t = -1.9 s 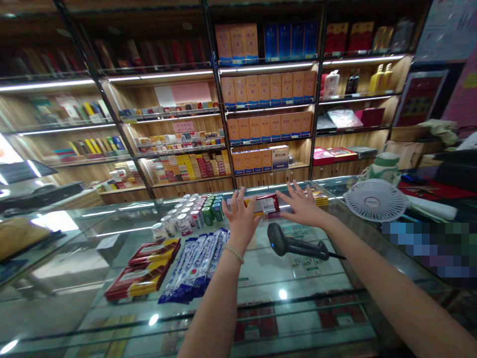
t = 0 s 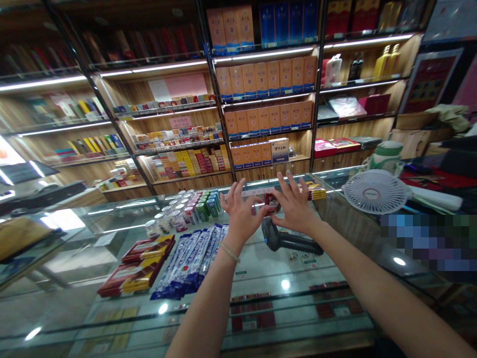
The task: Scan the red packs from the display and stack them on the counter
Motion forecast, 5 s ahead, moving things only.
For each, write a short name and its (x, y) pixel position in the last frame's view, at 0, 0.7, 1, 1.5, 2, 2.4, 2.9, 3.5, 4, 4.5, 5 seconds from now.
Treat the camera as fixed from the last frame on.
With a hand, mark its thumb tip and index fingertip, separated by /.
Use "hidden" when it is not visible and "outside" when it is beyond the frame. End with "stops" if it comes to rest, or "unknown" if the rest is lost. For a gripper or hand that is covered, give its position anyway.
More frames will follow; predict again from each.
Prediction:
red and yellow snack pack: (269, 202) (266, 200) (266, 200) (267, 201) (268, 199) (273, 198) (298, 185) (310, 173) (310, 177) (309, 179) (308, 181)
left hand: (267, 205)/(260, 205) (250, 196)/(249, 201) (250, 198)/(249, 202) (258, 212)/(251, 189) (256, 212)/(252, 192) (264, 211)/(258, 194) (289, 195)/(282, 181) (302, 184)/(296, 173) (305, 186)/(298, 179) (305, 188)/(298, 182) (307, 190)/(298, 183)
right hand: (271, 214)/(271, 194) (274, 211)/(276, 187) (276, 209)/(279, 189) (280, 208)/(280, 190) (280, 207)/(279, 186) (287, 201)/(293, 194) (313, 187)/(314, 180) (325, 178)/(324, 172) (327, 182)/(324, 176) (324, 189)/(322, 180) (323, 192)/(321, 183)

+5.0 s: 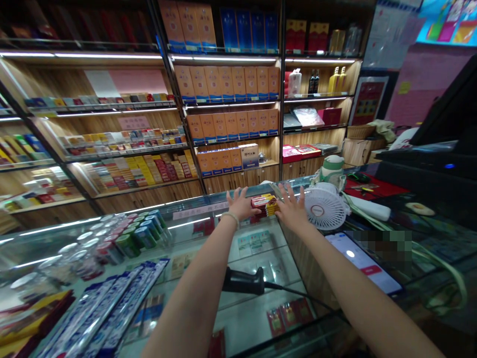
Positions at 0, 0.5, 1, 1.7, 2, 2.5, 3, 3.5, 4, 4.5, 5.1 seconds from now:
red and yellow snack pack: (263, 201) (263, 202) (262, 201) (262, 211) stops
left hand: (261, 211)/(254, 203) (260, 214)/(253, 200) (257, 214)/(251, 194) (244, 211)/(239, 191) (229, 214)/(225, 194) (192, 233)/(189, 213) (152, 271)/(150, 245) (84, 311)/(85, 280) outside outside outside
right hand: (278, 212)/(276, 202) (278, 213)/(276, 201) (274, 213)/(271, 196) (264, 209)/(261, 193) (254, 214)/(252, 197) (221, 233)/(219, 211) (192, 264)/(193, 237) (137, 298)/(146, 265) (71, 324)/(91, 286) (30, 351)/(59, 302) outside/(65, 312)

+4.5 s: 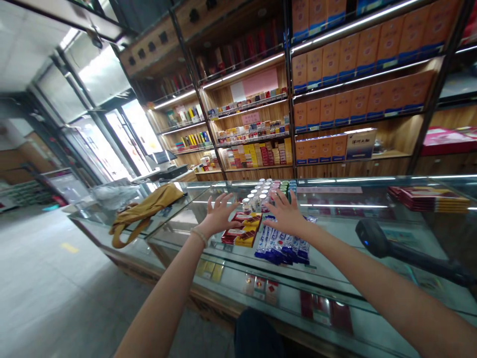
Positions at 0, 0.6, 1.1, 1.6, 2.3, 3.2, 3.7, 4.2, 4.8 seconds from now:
red and yellow snack pack: (247, 219) (247, 219) (246, 217) (250, 212) (278, 199) (342, 186) (359, 181) (363, 184) (367, 190)
left hand: (239, 225)/(239, 205) (238, 228)/(238, 212) (236, 227)/(237, 213) (240, 222)/(236, 205) (272, 208)/(261, 194) (330, 197)/(319, 179) (342, 192)/(336, 172) (347, 195)/(341, 170) (360, 202)/(363, 180)
right hand: (262, 221)/(265, 206) (255, 226)/(261, 213) (255, 227)/(262, 215) (263, 221)/(263, 204) (296, 206)/(292, 189) (366, 196)/(365, 174) (382, 192)/(384, 170) (383, 196)/(387, 175) (376, 201)/(378, 179)

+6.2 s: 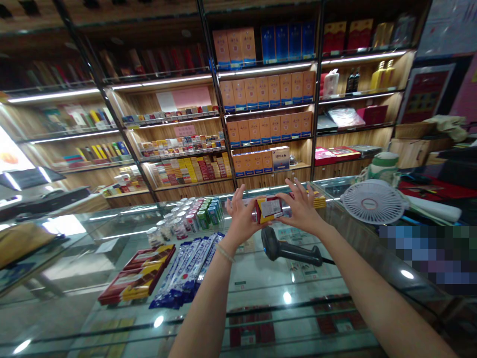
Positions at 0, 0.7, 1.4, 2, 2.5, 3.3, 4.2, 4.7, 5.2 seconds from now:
red and yellow snack pack: (269, 209) (271, 207) (267, 209) (263, 206) stops
black handheld barcode scanner: (288, 250) (288, 250) (288, 250) (288, 250) (288, 250) (284, 242) (291, 238) (290, 237) (285, 244)
left hand: (271, 222)/(261, 199) (264, 220)/(254, 194) (256, 222)/(251, 200) (255, 219)/(250, 199) (254, 218)/(249, 199) stops
right hand: (278, 216)/(278, 198) (282, 213)/(281, 197) (278, 215)/(275, 199) (279, 215)/(275, 194) (278, 259)/(275, 228) (285, 252)/(282, 240) (290, 246)/(289, 235) (290, 246)/(288, 234) (284, 249)/(285, 240)

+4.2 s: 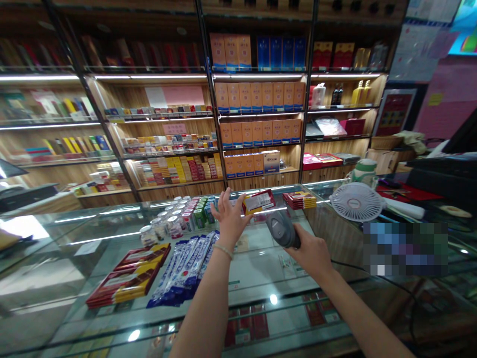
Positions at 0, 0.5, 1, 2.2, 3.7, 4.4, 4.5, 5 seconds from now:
black handheld barcode scanner: (288, 234) (287, 233) (282, 240) (283, 248) stops
left hand: (249, 214)/(245, 197) (250, 214)/(245, 196) (250, 215)/(245, 196) (251, 216)/(246, 197) (255, 218)/(253, 198) (270, 212)/(265, 213) (268, 212)/(265, 214) (256, 205)/(257, 208)
right hand: (288, 241)/(287, 231) (288, 241)/(286, 230) (281, 245)/(282, 236) (277, 236)/(275, 215) (269, 219)/(270, 199) (268, 218)/(268, 200) (268, 218)/(267, 201) (273, 214)/(273, 196)

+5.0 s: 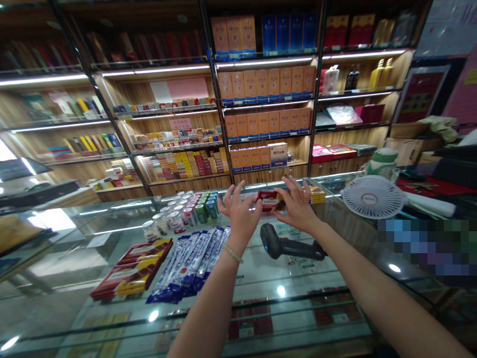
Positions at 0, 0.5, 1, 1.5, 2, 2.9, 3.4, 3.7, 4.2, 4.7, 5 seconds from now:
red and yellow snack pack: (269, 202) (267, 199) (268, 201) (271, 196) (291, 197) (310, 188) (309, 178) (308, 180) (306, 183) stops
left hand: (258, 200)/(258, 204) (250, 199)/(250, 199) (253, 212)/(250, 192) (258, 209)/(254, 189) (280, 209)/(273, 194) (303, 199)/(295, 189) (303, 185)/(295, 176) (304, 186)/(296, 179) (303, 190)/(295, 187) stops
right hand: (276, 210)/(276, 191) (281, 207)/(282, 189) (282, 207)/(282, 191) (285, 202)/(284, 186) (304, 206)/(299, 188) (329, 193)/(329, 191) (323, 185)/(323, 178) (324, 188)/(323, 180) (320, 193)/(320, 181) stops

